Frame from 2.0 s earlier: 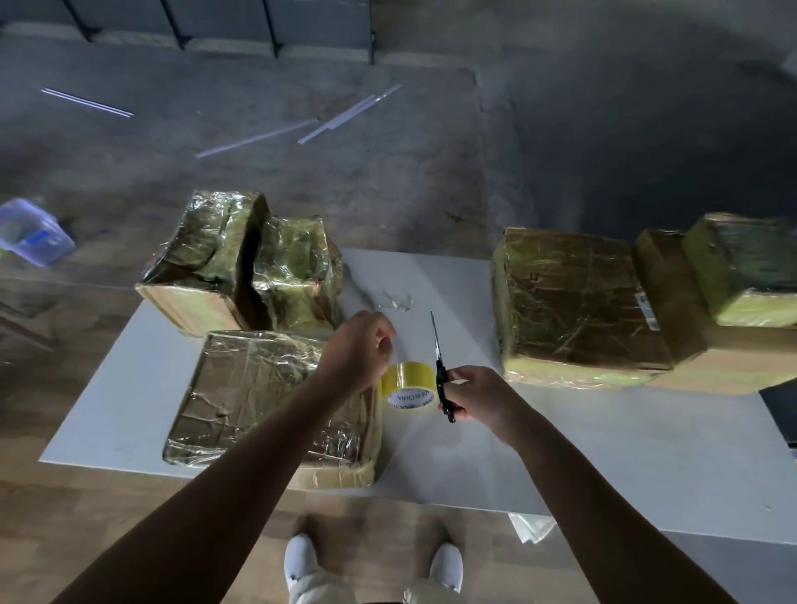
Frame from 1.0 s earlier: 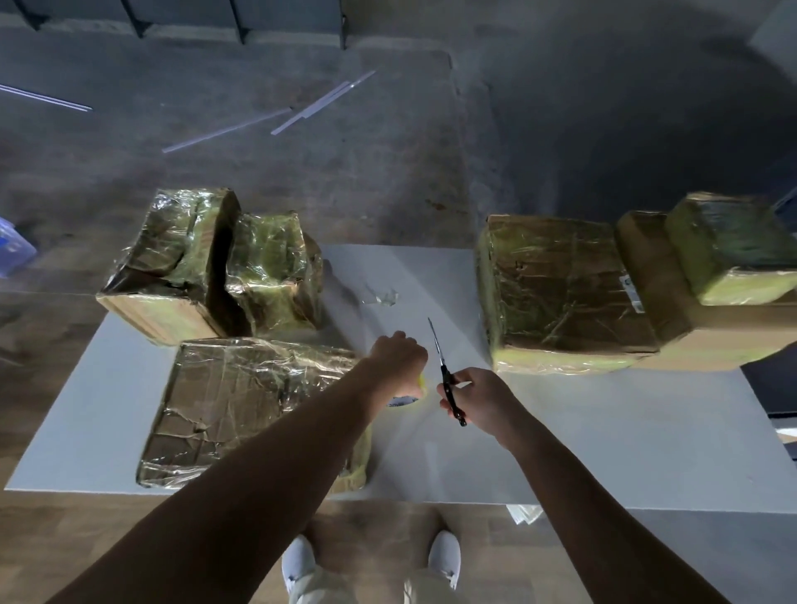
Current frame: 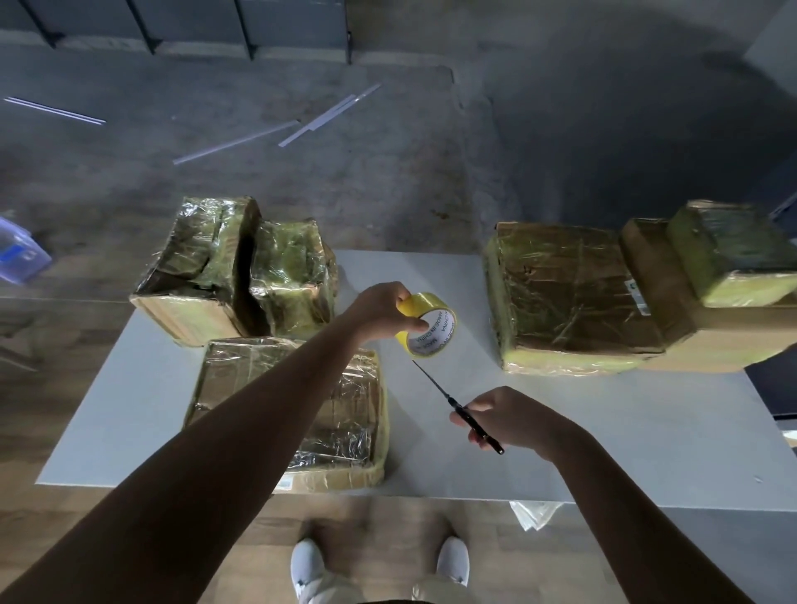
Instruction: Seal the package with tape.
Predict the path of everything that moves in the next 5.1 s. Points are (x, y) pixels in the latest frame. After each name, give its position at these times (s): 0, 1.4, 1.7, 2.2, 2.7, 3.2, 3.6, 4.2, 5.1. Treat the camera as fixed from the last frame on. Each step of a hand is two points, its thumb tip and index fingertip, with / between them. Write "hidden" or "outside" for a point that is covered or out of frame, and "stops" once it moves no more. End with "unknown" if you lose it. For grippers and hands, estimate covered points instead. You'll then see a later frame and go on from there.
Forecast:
yellow tape roll: (427, 325) (431, 325) (432, 326) (434, 320) (438, 315) (446, 310) (449, 341) (490, 397) (487, 400)
black-handled scissors: (457, 406) (411, 383) (416, 385) (417, 384) (435, 386) (458, 409) (450, 410) stops
left hand: (425, 325)/(409, 302) (428, 327)/(409, 298) (428, 327)/(407, 300) (429, 322)/(408, 299) (432, 316)/(412, 301) (441, 306)/(419, 299) (446, 321)/(429, 335) (456, 339)/(448, 342) (353, 360)/(357, 339)
right hand: (452, 411)/(459, 432) (402, 384)/(420, 411) (410, 398)/(422, 411) (405, 393)/(430, 413) (421, 395)/(448, 419) (459, 431)/(477, 411) (482, 369)/(478, 380) (504, 412)/(504, 422) (353, 365)/(375, 336)

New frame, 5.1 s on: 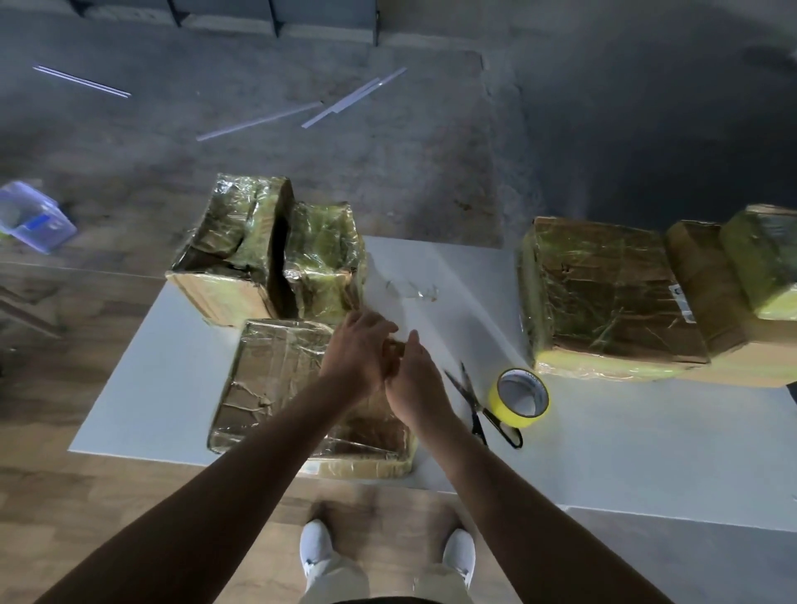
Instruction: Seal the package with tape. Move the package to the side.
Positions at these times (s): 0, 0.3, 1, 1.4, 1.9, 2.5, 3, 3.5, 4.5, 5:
wide taped brown cardboard box: (314, 396) (318, 394) (328, 397) (321, 404) (360, 393) (483, 287) (548, 238) (636, 236) (643, 256) (643, 256)
left hand: (388, 350)/(392, 329) (393, 353)/(393, 331) (340, 342)/(312, 324) (317, 336)/(290, 330) (320, 318)/(314, 322) (468, 248)/(430, 247) (549, 241)/(524, 255) (651, 241)/(642, 229) (438, 224)/(412, 214) (318, 257)/(320, 241)
right hand: (388, 356)/(410, 328) (395, 349)/(398, 347) (386, 345)/(381, 342) (331, 349)/(337, 323) (398, 347)/(395, 335) (539, 291)/(531, 293) (615, 249)/(611, 245) (716, 224)/(728, 230) (466, 226)/(467, 204) (340, 242)/(359, 245)

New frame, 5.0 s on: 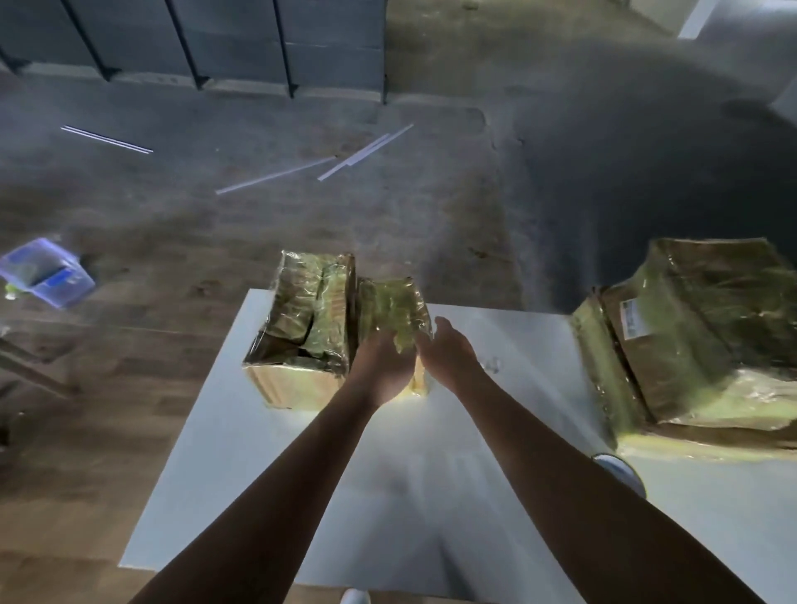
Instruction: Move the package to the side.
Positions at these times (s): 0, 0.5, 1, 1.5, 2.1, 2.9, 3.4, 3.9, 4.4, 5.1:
small yellowish taped box: (394, 326) (411, 363) (462, 379) (472, 381) (444, 396) (444, 366) (442, 389) (453, 404) (446, 429) (445, 427)
left hand: (407, 348)/(401, 327) (391, 346)/(386, 336) (457, 399)/(444, 391) (545, 413)/(437, 379) (445, 396)/(450, 391) (410, 427)/(404, 380) (414, 404)/(421, 413) (436, 388)/(430, 409) (435, 453)/(421, 433) (450, 439)/(402, 430)
right hand: (420, 326)/(433, 325) (445, 372)/(444, 380) (494, 393)/(505, 393) (524, 417)/(529, 412) (460, 437)/(445, 413) (475, 412)/(502, 394) (505, 404)/(507, 386) (496, 429)/(491, 424) (474, 434)/(494, 375) (458, 425)/(487, 371)

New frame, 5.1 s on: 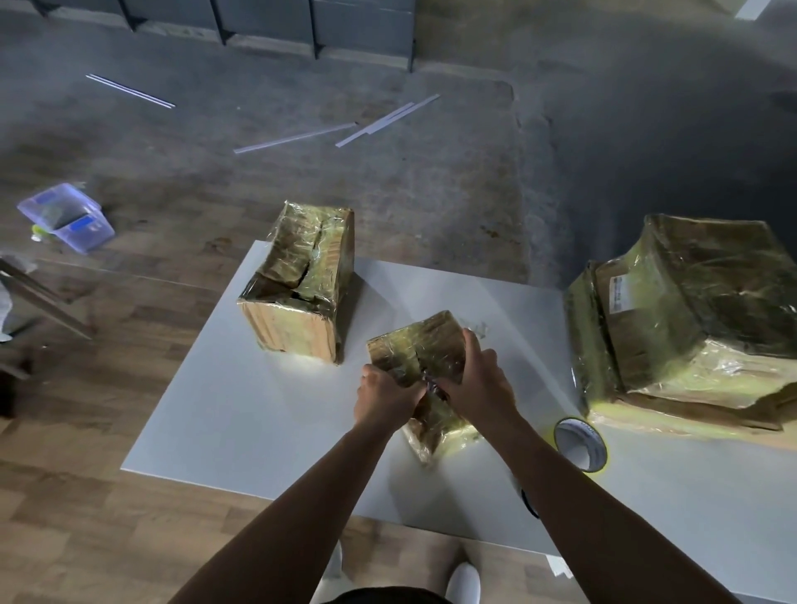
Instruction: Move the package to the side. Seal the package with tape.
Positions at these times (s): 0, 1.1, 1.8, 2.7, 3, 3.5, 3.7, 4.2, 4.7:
yellow tape roll: (578, 447) (578, 447) (578, 447) (576, 449) (572, 448) (554, 391) (540, 356) (495, 291) (479, 277)
small yellowish taped box: (426, 381) (425, 386) (414, 396) stops
left hand: (425, 386)/(382, 375) (403, 393)/(415, 378) (403, 416)/(412, 389) (571, 449)/(583, 446) (566, 461)/(572, 458) (544, 436)/(562, 445) (520, 382)/(532, 390) (443, 291)/(463, 298) (425, 270)/(431, 276)
right hand: (433, 374)/(467, 327) (420, 378)/(455, 324) (412, 392)/(418, 336) (610, 441)/(593, 429) (597, 456)/(613, 460) (580, 414)/(587, 429) (567, 381)/(575, 388) (519, 305)/(542, 294) (500, 276)/(522, 274)

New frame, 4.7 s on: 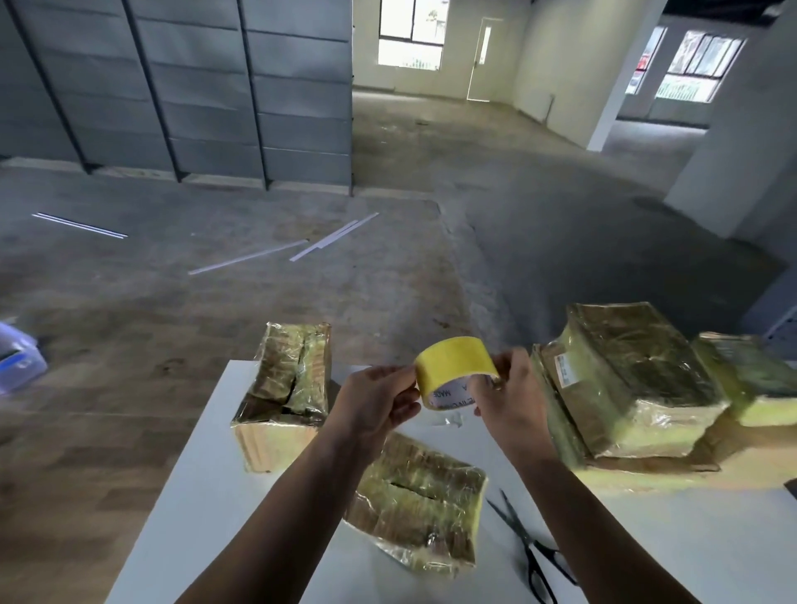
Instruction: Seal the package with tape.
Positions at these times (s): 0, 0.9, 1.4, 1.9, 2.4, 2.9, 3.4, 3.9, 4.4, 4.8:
yellow tape roll: (456, 372) (449, 487) (427, 494) (420, 495) (419, 495) (418, 497) (429, 495) (455, 503) (461, 503) (507, 533)
left hand: (416, 374)/(422, 378) (336, 454)/(336, 458) (346, 455)/(334, 468) (349, 463)/(340, 468) (361, 472)/(352, 484) (353, 478)/(355, 482) (383, 458)/(369, 467) (391, 458)/(362, 455) (415, 489)/(418, 476) (443, 501)/(413, 475)
right hand: (475, 371)/(491, 367) (452, 500)/(432, 468) (420, 495)/(413, 469) (420, 499)/(411, 477) (420, 501)/(411, 478) (419, 498)/(409, 479) (433, 504)/(407, 462) (455, 495)/(429, 466) (458, 512)/(442, 469) (492, 533)/(472, 501)

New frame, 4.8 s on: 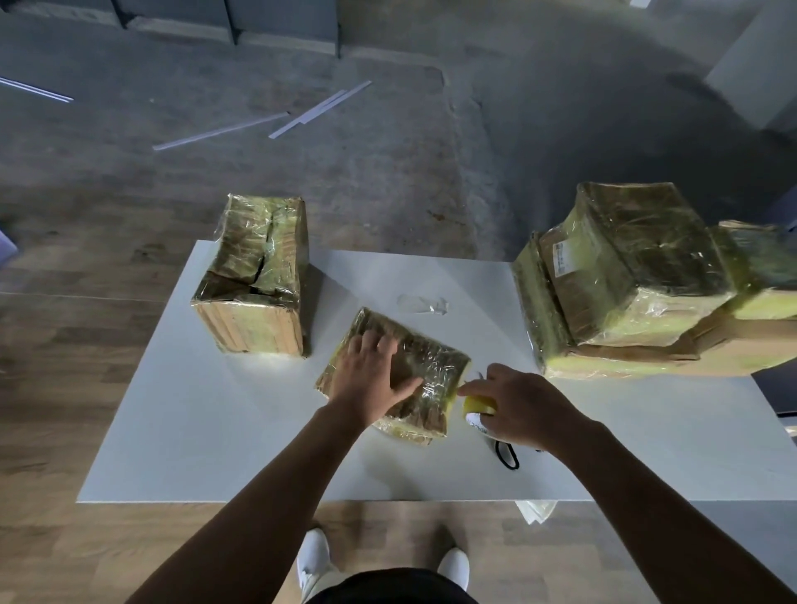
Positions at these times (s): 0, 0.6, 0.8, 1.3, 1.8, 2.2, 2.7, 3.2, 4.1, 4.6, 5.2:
yellow tape roll: (479, 410) (470, 408) (477, 411) (480, 422) (473, 425) (487, 401) (423, 369) (449, 377) (462, 371) (458, 359) (470, 396)
small yellowish taped box: (396, 374) (392, 373) (393, 373) (394, 371) (394, 369) (414, 381) (397, 376) (385, 385) (388, 378) (375, 374) (385, 375)
left hand: (418, 381)/(389, 356) (435, 400)/(425, 382) (461, 382)/(429, 367) (461, 381)/(430, 359) (459, 385)/(428, 355) (454, 363)/(432, 346) (371, 353)/(362, 354) (354, 341)/(347, 351) (392, 358)/(342, 319) (414, 361)/(399, 346) (437, 364)/(412, 355)
right hand: (464, 409)/(447, 382) (468, 409)/(450, 388) (475, 416)/(455, 389) (491, 436)/(473, 402) (470, 452)/(462, 407) (493, 416)/(488, 375) (433, 379)/(411, 324) (451, 366)/(416, 329) (472, 375)/(433, 334) (464, 371)/(463, 328) (485, 398)/(455, 365)

